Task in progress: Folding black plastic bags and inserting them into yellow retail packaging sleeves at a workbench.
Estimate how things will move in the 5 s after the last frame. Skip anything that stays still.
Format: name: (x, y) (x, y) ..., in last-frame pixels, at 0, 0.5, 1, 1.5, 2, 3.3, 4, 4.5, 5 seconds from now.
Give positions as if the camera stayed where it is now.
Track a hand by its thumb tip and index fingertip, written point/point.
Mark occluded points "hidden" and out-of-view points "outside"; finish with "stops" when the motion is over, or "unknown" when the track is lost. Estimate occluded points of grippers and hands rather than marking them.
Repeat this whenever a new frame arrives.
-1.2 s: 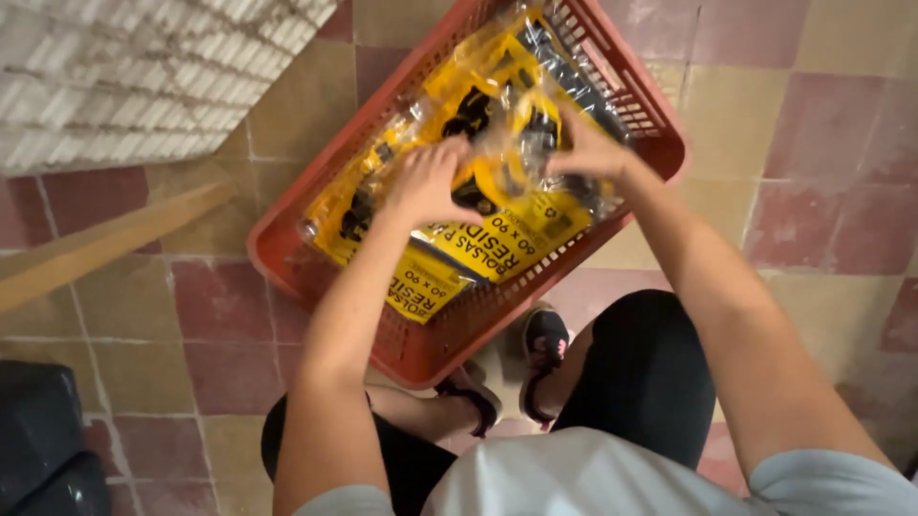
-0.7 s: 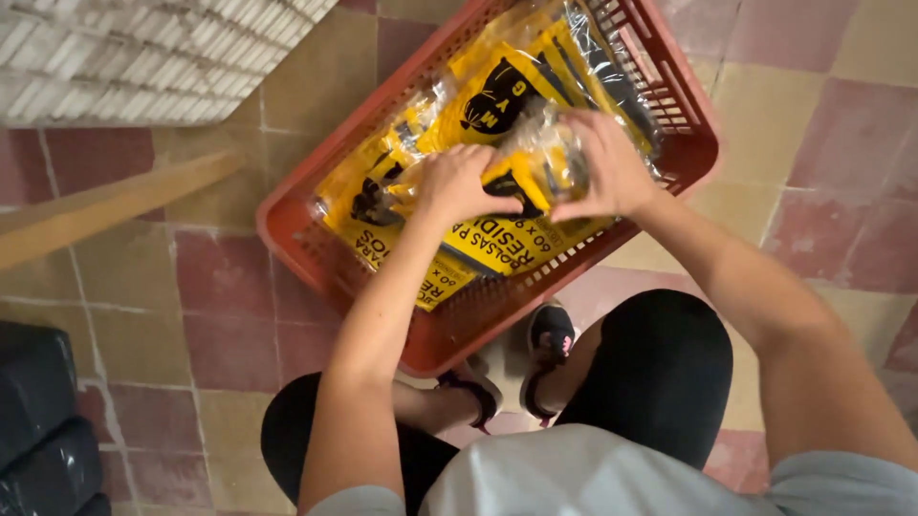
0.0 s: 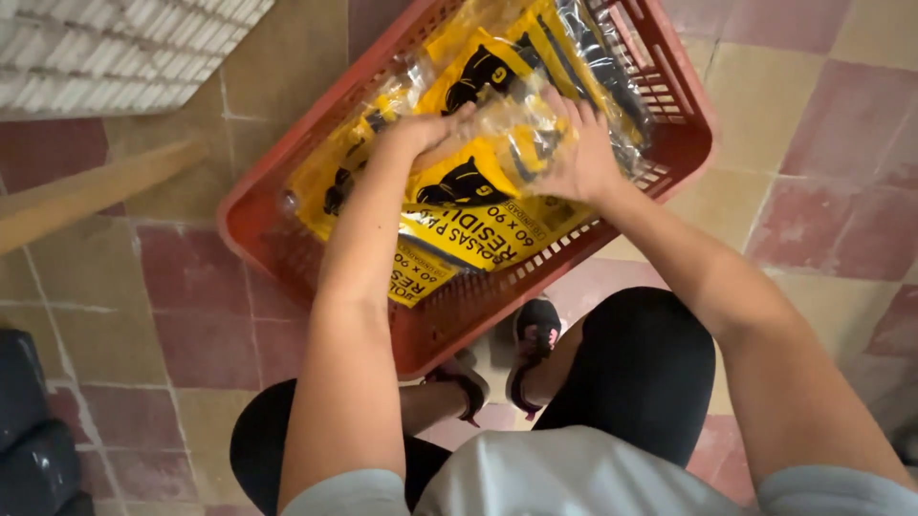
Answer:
stack of yellow garbage bag packs: (485, 155) (476, 164) (462, 176) hidden hidden hidden hidden hidden hidden
left hand: (477, 101)/(434, 125) (423, 166)/(425, 182) (406, 331)/(418, 275) unknown
right hand: (516, 189)/(547, 85) (515, 138)/(549, 62) (469, 180)/(492, 146) unknown

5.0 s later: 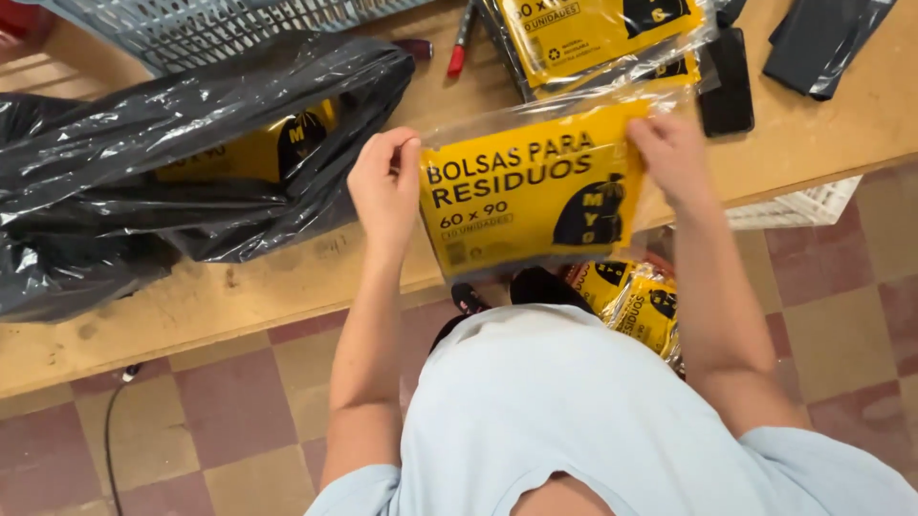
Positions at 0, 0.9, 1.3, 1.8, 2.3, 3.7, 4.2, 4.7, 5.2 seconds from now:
yellow garbage bag pack: (534, 189) (560, 132) (560, 132) hidden hidden hidden hidden hidden hidden
yellow garbage bag pack: (600, 20) (581, 18) (585, 78) (513, 188) (513, 197) (513, 197) (513, 197) hidden hidden
yellow garbage bag pack: hidden hidden (594, 9) (594, 9) (594, 9) outside outside (544, 135) (514, 167)
left hand: (409, 142)/(418, 143) outside (534, 41)/(532, 18) (437, 124)/(432, 121) outside outside outside (429, 23)/(416, 2) (465, 178)/(443, 172)
right hand: (627, 124)/(639, 152) (596, 76)/(575, 68) (639, 48)/(661, 50) (559, 149)/(579, 148) (586, 46)/(603, 2) (612, 3)/outside outside (611, 147)/(612, 127) (565, 151)/(573, 129)

